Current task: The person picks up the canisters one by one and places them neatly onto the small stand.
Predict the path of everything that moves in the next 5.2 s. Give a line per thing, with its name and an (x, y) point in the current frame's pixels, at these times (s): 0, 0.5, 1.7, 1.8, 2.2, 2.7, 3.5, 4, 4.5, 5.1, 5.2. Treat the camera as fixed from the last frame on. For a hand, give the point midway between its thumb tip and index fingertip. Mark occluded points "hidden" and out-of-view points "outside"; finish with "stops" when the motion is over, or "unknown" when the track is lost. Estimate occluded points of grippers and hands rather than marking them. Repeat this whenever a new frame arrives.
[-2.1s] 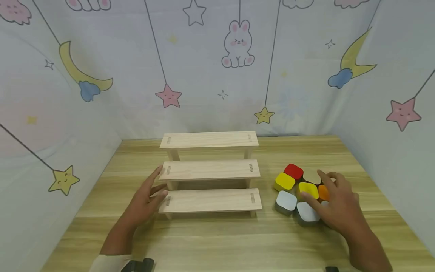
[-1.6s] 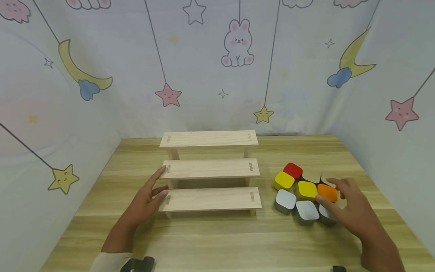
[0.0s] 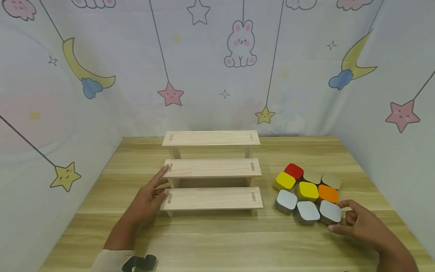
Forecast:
gray square canister: (330, 213) (330, 214) (333, 203) (329, 199) (313, 182) (277, 160) (221, 129) (192, 128) (180, 129) (178, 133) (179, 133)
right hand: (325, 215) (325, 215) (329, 203) (326, 200) (309, 181) (274, 161) (220, 130) (191, 128) (181, 130) stops

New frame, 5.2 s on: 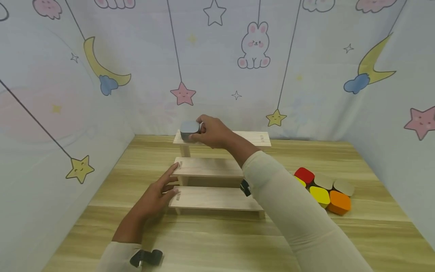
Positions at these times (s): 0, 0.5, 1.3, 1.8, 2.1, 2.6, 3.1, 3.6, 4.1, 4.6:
right hand: (191, 131) (191, 130) (212, 135) (238, 148) (258, 156) (286, 175) (300, 193) (314, 206) (316, 215) (316, 216)

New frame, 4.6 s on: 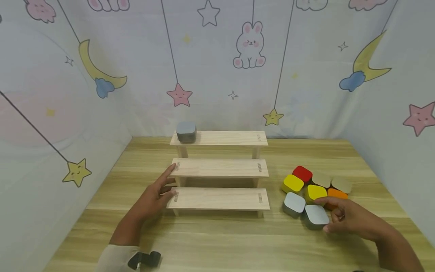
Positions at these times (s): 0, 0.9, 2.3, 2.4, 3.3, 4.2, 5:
gray square canister: (316, 217) (317, 217) (315, 196) (313, 190) (286, 161) (246, 130) (223, 133)
right hand: (314, 214) (311, 215) (310, 194) (308, 189) (281, 158) (243, 128) (220, 131)

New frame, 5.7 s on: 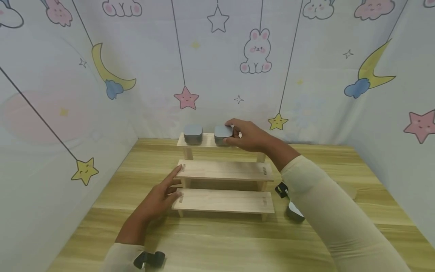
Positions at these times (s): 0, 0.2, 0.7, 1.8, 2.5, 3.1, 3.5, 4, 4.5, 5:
right hand: (221, 133) (221, 133) (222, 133) (255, 156) (275, 188) (292, 199) (293, 204) (294, 208) stops

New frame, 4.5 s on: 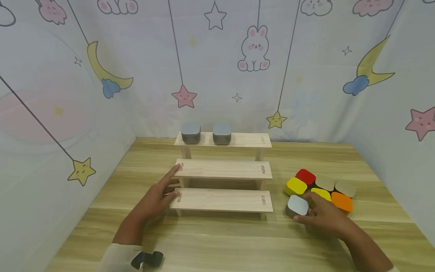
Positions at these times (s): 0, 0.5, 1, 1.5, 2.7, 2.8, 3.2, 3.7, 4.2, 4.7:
gray square canister: (297, 207) (297, 208) (299, 209) (301, 195) (276, 147) (274, 144) (264, 135) (256, 132) stops
right hand: (292, 206) (292, 207) (293, 208) (298, 196) (272, 146) (269, 142) (260, 133) (252, 131) (252, 133) (251, 134)

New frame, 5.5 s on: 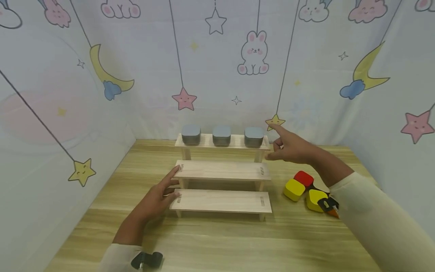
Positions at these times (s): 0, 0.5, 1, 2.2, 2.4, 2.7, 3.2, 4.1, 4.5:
orange square canister: (334, 212) (334, 212) (334, 212) (334, 212) (334, 212) (334, 212) (338, 203) (340, 207) (340, 208)
right hand: (261, 138) (275, 149) (298, 162) (327, 198) (329, 199) (328, 200) (328, 202) (332, 206) (334, 208)

